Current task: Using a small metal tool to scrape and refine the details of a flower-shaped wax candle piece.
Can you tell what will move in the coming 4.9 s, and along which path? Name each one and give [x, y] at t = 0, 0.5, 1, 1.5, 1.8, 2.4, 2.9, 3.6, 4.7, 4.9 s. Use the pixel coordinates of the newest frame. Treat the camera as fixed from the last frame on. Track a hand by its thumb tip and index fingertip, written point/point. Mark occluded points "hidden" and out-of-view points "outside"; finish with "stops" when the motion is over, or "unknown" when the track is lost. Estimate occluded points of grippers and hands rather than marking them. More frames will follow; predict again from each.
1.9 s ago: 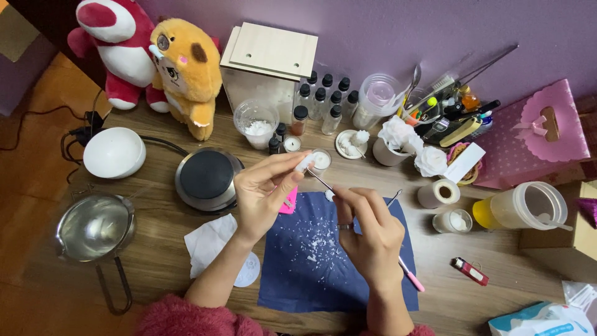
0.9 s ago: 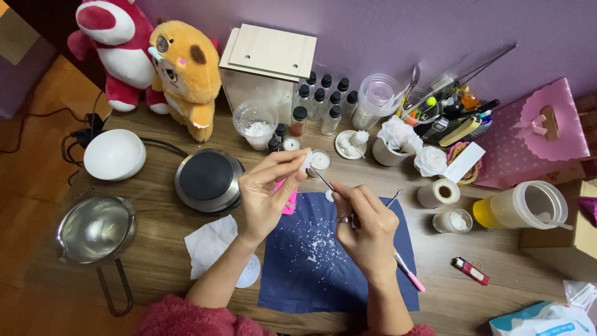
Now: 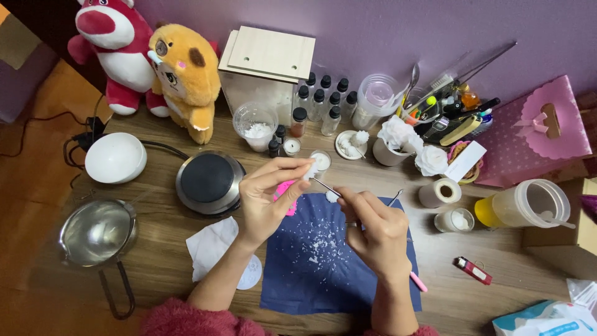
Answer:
left hand: [311, 183]/[310, 169] [305, 179]/[304, 164] [302, 179]/[303, 164] [309, 183]/[310, 170] [310, 180]/[308, 164] [307, 180]/[306, 167] [307, 182]/[308, 170] [300, 179]/[301, 168] [302, 170]/[301, 156] [301, 169]/[303, 157]
right hand: [349, 199]/[337, 190] [339, 198]/[331, 186] [349, 201]/[332, 194] [346, 205]/[330, 198] [338, 203]/[334, 195] [360, 221]/[331, 191] [354, 214]/[332, 193] [334, 202]/[334, 201] [336, 194]/[330, 186] [352, 202]/[334, 188]

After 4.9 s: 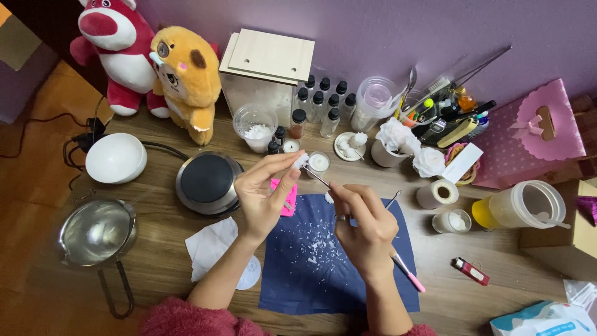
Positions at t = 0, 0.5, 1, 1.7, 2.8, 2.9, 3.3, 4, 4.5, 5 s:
white wax flower: [301, 161] [305, 163] [298, 164] hidden hidden hidden hidden hidden [297, 217] [295, 217]
thin metal scraping tool: [324, 182] [325, 185] [337, 196] [340, 207] [347, 218] [347, 218] [347, 218] [347, 218] [347, 216] [352, 217]
left hand: [299, 168]/[301, 156] [305, 171]/[304, 159] [290, 167]/[298, 153] [330, 205]/[330, 206] [328, 213]/[330, 218] [326, 213]/[328, 218] [324, 213]/[328, 216] [324, 213]/[328, 215] [323, 211]/[328, 214] [325, 210]/[332, 210]
right hand: [350, 201]/[332, 187] [336, 193]/[326, 190] [340, 200]/[335, 200] [347, 207]/[350, 213] [345, 218]/[356, 216] [348, 217]/[359, 216] [346, 218]/[358, 216] [345, 218]/[359, 219] [347, 215]/[360, 217] [352, 214]/[364, 216]

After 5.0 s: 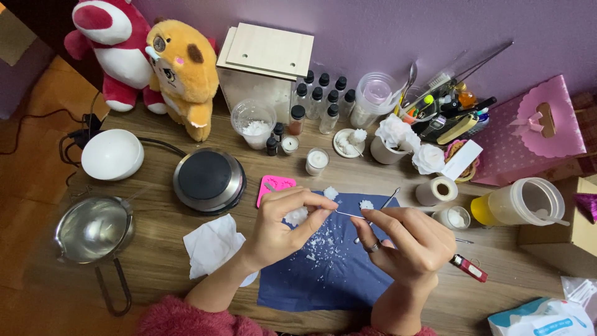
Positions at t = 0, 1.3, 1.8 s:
left hand: [327, 209]/[333, 208] [330, 221]/[329, 220] [326, 217]/[335, 216]

